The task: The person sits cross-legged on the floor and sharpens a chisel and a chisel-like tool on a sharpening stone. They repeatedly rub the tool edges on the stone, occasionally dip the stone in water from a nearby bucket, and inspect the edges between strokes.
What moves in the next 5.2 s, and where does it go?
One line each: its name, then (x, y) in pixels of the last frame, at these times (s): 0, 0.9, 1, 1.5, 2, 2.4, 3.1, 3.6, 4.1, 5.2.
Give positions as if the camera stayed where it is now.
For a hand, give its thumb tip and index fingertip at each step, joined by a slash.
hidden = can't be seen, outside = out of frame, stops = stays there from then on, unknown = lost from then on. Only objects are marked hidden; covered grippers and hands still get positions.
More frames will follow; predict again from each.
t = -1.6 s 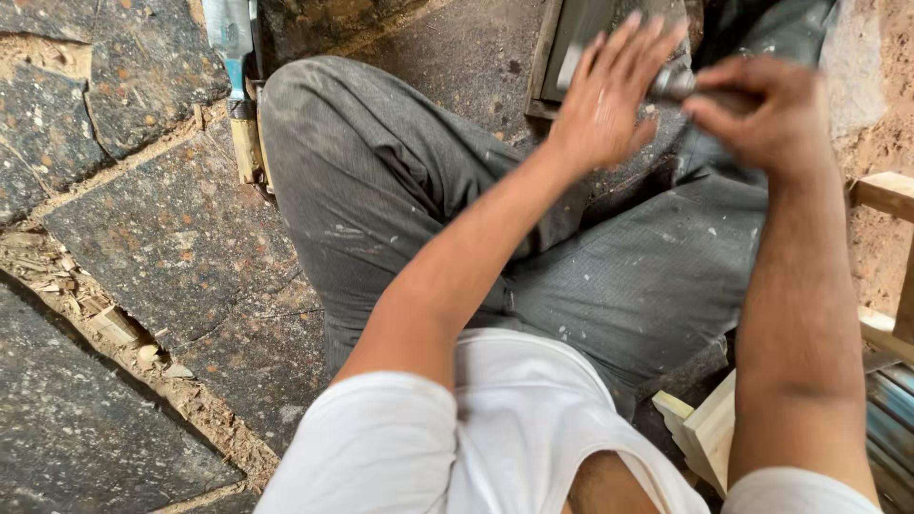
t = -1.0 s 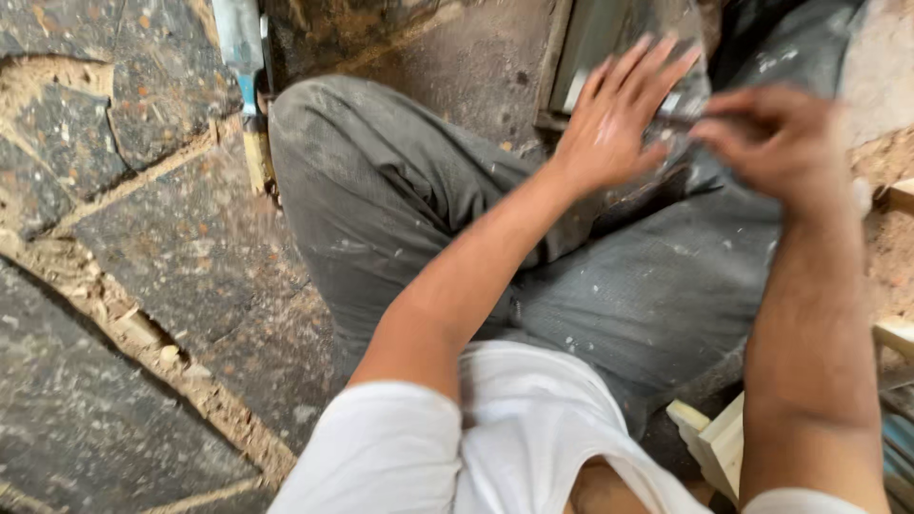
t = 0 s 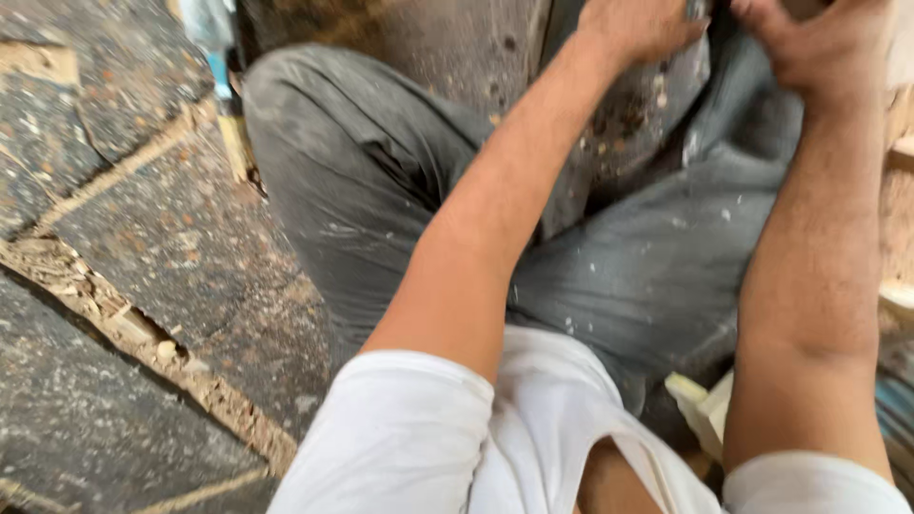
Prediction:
wide chisel with dark wooden handle: (704, 12) outside (676, 40) (663, 86) (667, 78) (659, 98) (673, 82) (608, 160) (631, 183) (602, 177)
left hand: (697, 42)/outside (675, 56)/outside (661, 88)/outside (660, 101)/outside (655, 108)/(675, 11) (657, 112)/(676, 12) (606, 39)/outside (598, 98)/(614, 77) (596, 195)/(610, 96) (560, 174)/(571, 106)
right hand: (745, 34)/(789, 0) (715, 31)/outside (703, 60)/(731, 26) (696, 87)/(720, 51) (706, 85)/(726, 55) (694, 95)/(721, 65) (697, 154)/(713, 118) (573, 207)/(582, 172) (606, 193)/(656, 171) (576, 192)/(632, 176)

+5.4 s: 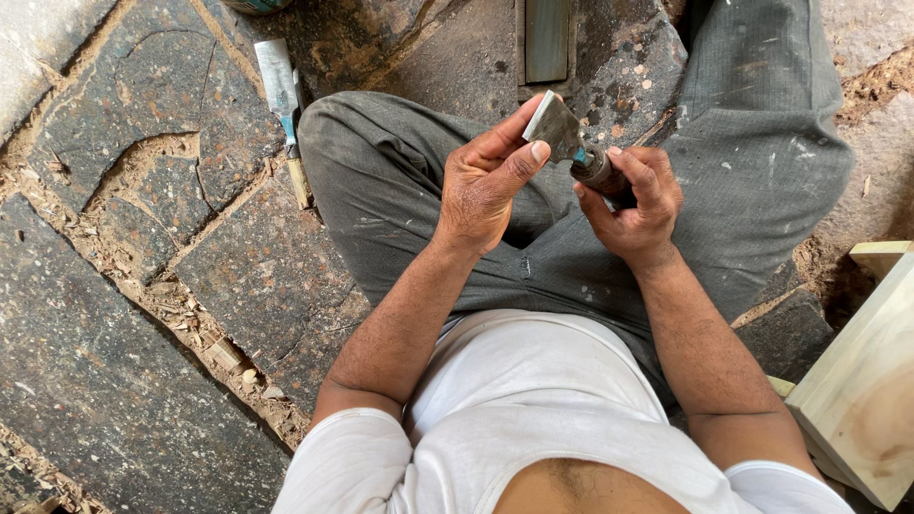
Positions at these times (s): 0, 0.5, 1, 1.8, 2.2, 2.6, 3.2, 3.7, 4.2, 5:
wide chisel with dark wooden handle: (586, 157) (577, 160) (591, 157) (597, 139) (601, 91) (623, 64) (630, 64) (628, 20) (628, 5) (632, 2)
right hand: (573, 186)/(610, 154) (575, 193)/(602, 156) (582, 204)/(603, 160) (602, 172)/(621, 137) (636, 119)/(638, 83) (650, 91)/(667, 66) (663, 64)/(677, 45) (673, 52)/(688, 32) (678, 50)/(693, 32) (675, 43)/(691, 23)

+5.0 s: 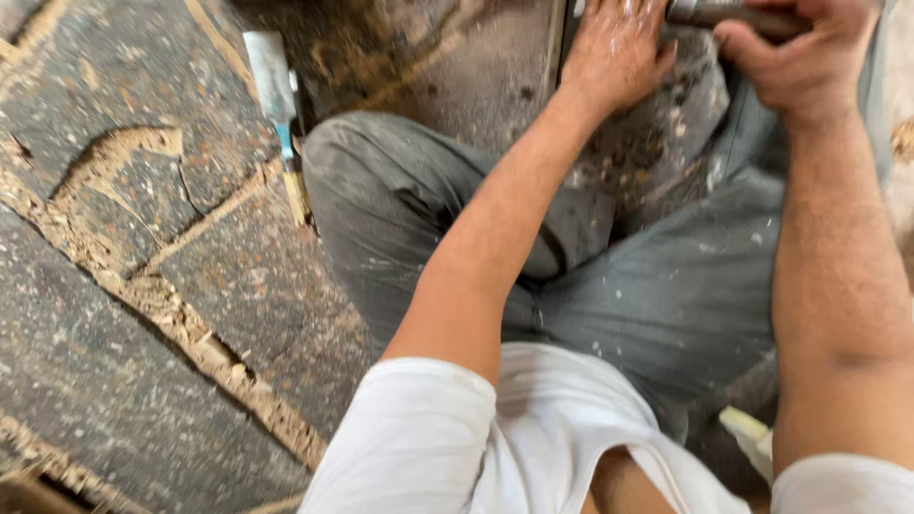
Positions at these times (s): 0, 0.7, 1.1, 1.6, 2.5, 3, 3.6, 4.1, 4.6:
wide chisel with dark wooden handle: (685, 10) (667, 120) (662, 124) (677, 94) (664, 51) (658, 101) (662, 88) (640, 171) (607, 254)
left hand: (670, 77)/(662, 11) (656, 126)/(652, 62) (651, 130)/(643, 70) (666, 114)/(659, 49) (632, 110)/(619, 35) (632, 159)/(626, 76) (628, 168)/(626, 79) (593, 160)/(603, 143) (557, 243)/(578, 235)
right hand: (727, 68)/(748, 48) (699, 116)/(721, 99) (702, 115)/(720, 100) (720, 111)/(740, 94) (726, 59)/(682, 42) (678, 118)/(635, 95) (677, 110)/(644, 89) (648, 200)/(630, 152) (606, 270)/(584, 227)

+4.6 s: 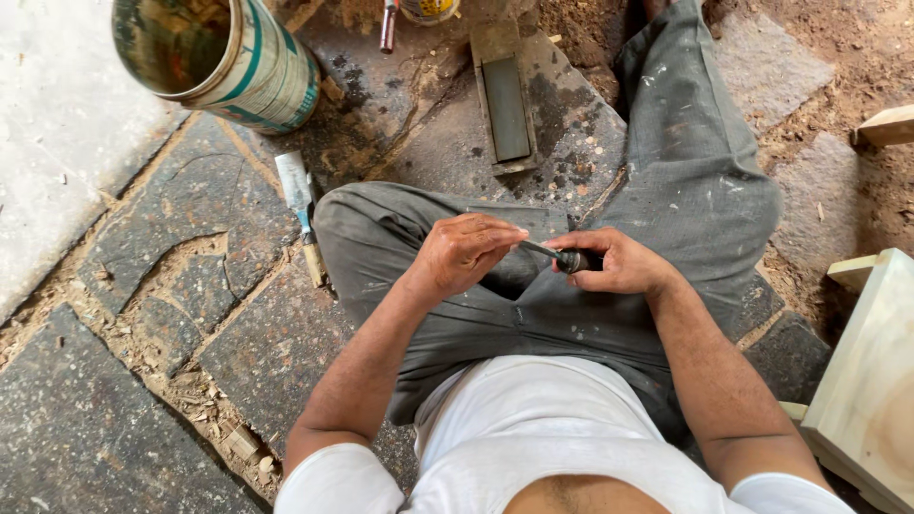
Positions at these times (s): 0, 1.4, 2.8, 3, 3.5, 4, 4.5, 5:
wide chisel with dark wooden handle: (563, 258) (605, 179) (563, 157) (545, 91) (547, 119) (563, 169) (551, 142) (552, 129)
left hand: (512, 249)/(524, 235) (514, 147)/(456, 120) (543, 189)/(514, 146) (534, 150)/(500, 113) (538, 172)/(503, 115) (556, 191)/(520, 138) (541, 176)/(503, 137) (536, 149)/(492, 107)
right hand: (576, 282)/(547, 250) (593, 193)/(607, 151) (562, 162)/(524, 142) (550, 128)/(517, 103) (564, 141)/(515, 124) (578, 165)/(535, 147) (559, 149)/(528, 135) (537, 135)/(513, 103)

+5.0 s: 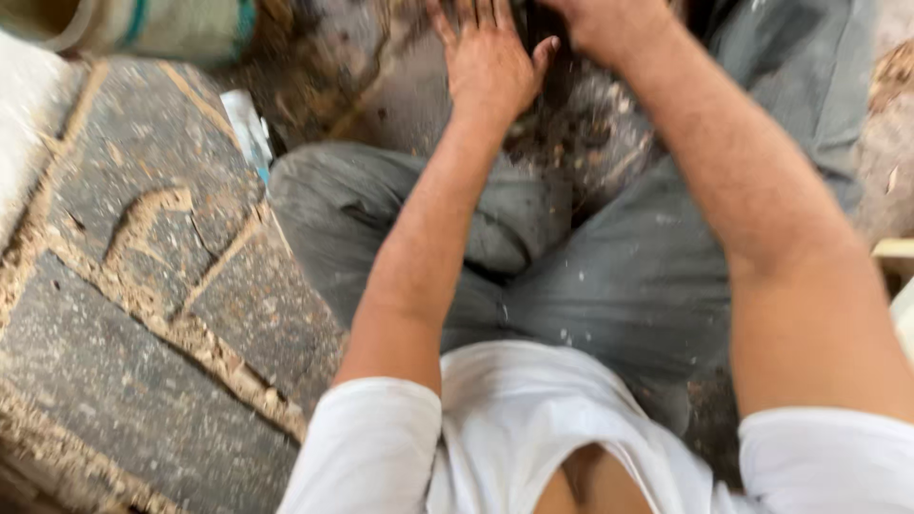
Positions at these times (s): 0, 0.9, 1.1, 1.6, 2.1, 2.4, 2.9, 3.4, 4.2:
wide chisel with dark wooden handle: (575, 51) (582, 16) (581, 123) (587, 63) (576, 32) (598, 55) (641, 60) (632, 38) (625, 14)
left hand: (551, 80)/(497, 16) (560, 106)/(518, 23) (564, 158)/(523, 83) (561, 133)/(530, 57) (557, 99)/(517, 25) (612, 94)/outside (652, 96)/(629, 26) (656, 75)/(622, 7) (664, 75)/outside
right hand: (555, 55)/(525, 11) (590, 63)/(555, 34) (586, 117)/(541, 91) (595, 93)/(555, 62) (578, 67)/(540, 29) (580, 76)/(576, 53) (682, 88)/(682, 52) (670, 69)/(675, 43) (627, 49)/(637, 24)

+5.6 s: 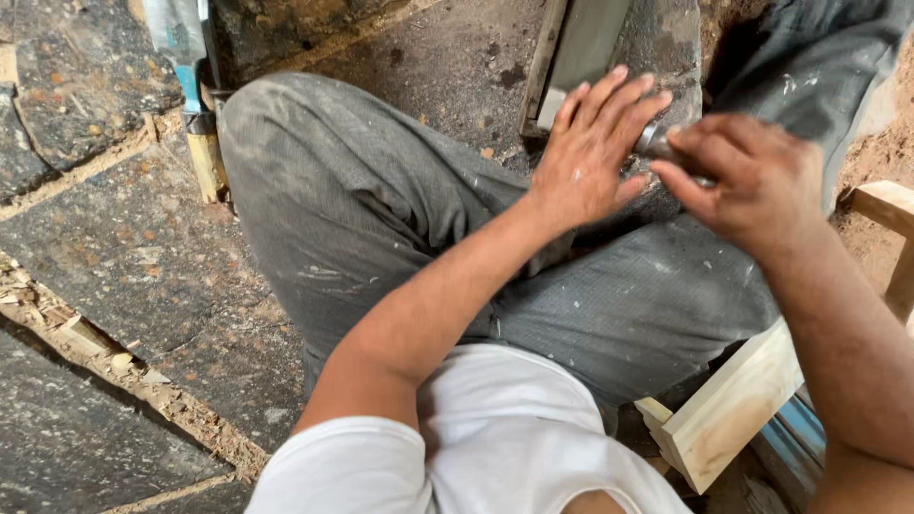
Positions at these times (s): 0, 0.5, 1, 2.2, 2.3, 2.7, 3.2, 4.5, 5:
wide chisel with dark wooden handle: (651, 140) (664, 125) (688, 63) (652, 39) (667, 8) outside (585, 236) (525, 169) (574, 240)
left hand: (662, 147)/(677, 56) (668, 135)/(683, 49) (669, 122)/(681, 39) (610, 114)/(613, 20) (612, 108)/(612, 12) (594, 63)/outside (531, 211)/(545, 194) (574, 173)/(598, 135) (603, 211)/(685, 203)
right hand: (677, 148)/(701, 127) (683, 135)/(707, 112) (703, 104)/(728, 77) (678, 69)/(635, 50) (678, 63)/(640, 43) (670, 50)/(651, 3) (595, 256)/(581, 207) (624, 231)/(641, 191) (652, 300)/(655, 227)

